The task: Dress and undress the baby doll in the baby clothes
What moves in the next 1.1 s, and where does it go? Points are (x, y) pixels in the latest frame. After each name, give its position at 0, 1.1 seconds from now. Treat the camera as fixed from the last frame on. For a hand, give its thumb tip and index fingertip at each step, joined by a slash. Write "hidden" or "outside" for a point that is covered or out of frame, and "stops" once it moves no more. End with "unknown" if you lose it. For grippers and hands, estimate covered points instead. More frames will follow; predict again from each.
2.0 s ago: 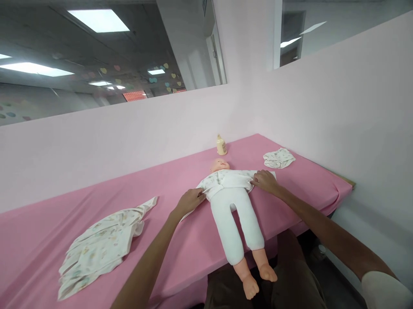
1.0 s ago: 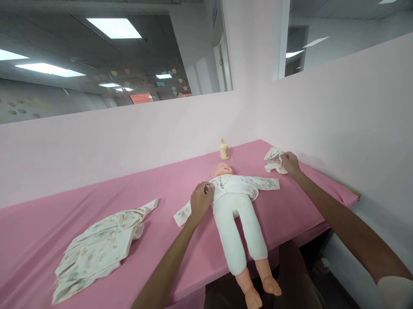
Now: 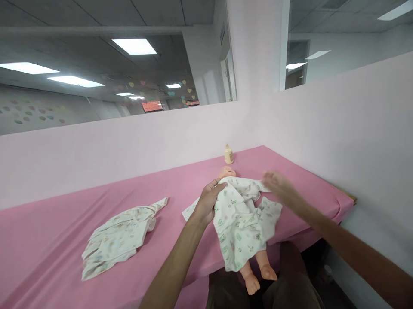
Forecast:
white patterned baby pants: (242, 225) (253, 207)
left hand: (229, 183)/(228, 180) (214, 205)/(214, 205)
right hand: (262, 182)/(262, 180) (269, 166)/(283, 175)

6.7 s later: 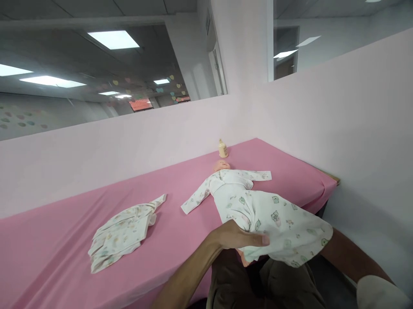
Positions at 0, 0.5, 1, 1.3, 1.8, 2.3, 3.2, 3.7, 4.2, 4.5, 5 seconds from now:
white patterned baby pants: hidden (253, 217) (251, 223) (255, 273) (263, 304) (256, 285) (229, 270) (249, 290) (245, 266) (241, 261) (233, 263)

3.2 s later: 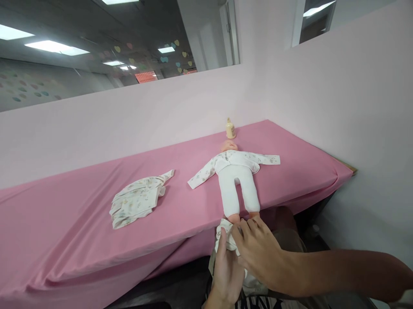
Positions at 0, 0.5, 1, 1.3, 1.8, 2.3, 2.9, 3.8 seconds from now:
white patterned baby pants: (230, 242) (247, 261) (245, 240) (242, 236) (234, 236) (233, 238) (234, 231) (231, 215)
left hand: (225, 228)/(236, 221) (232, 228)/(233, 218) (231, 232)/(231, 219) (224, 226)/(216, 221) (222, 222)/(210, 212) (226, 227)/(218, 208) (218, 219)/(216, 199) (217, 187)/(217, 186)
right hand: (242, 247)/(234, 233) (239, 234)/(226, 228) (240, 210)/(234, 206) (234, 211)/(229, 204) (241, 229)/(236, 215) (236, 227)/(242, 225) (230, 192)/(234, 189) (219, 187)/(215, 180)

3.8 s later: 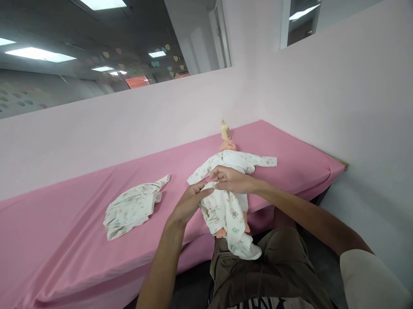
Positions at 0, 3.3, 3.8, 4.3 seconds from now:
white patterned baby pants: (229, 216) (235, 211) (240, 212) (245, 213)
right hand: (216, 189)/(211, 182) (289, 229)/(264, 203) unknown

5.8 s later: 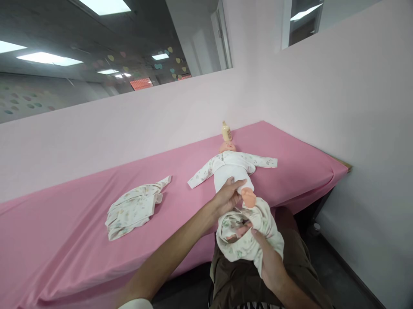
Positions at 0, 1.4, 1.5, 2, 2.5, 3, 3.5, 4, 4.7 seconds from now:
white patterned baby pants: (250, 233) (259, 222) (259, 222) (264, 216) (259, 211) (257, 208) (251, 208) (246, 218) (246, 220)
right hand: (249, 230)/(246, 225) (260, 201)/(255, 206) (259, 201)/(254, 207) (258, 209)/(256, 203) unknown

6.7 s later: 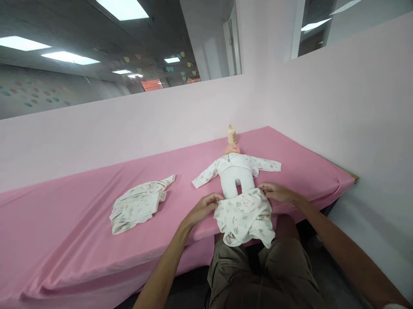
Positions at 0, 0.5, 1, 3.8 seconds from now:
white patterned baby pants: (245, 218) (245, 218) (244, 219) (246, 209)
left hand: (221, 204)/(224, 202) (224, 198)/(223, 198) (224, 199)/(222, 200) (223, 156)/(231, 157)

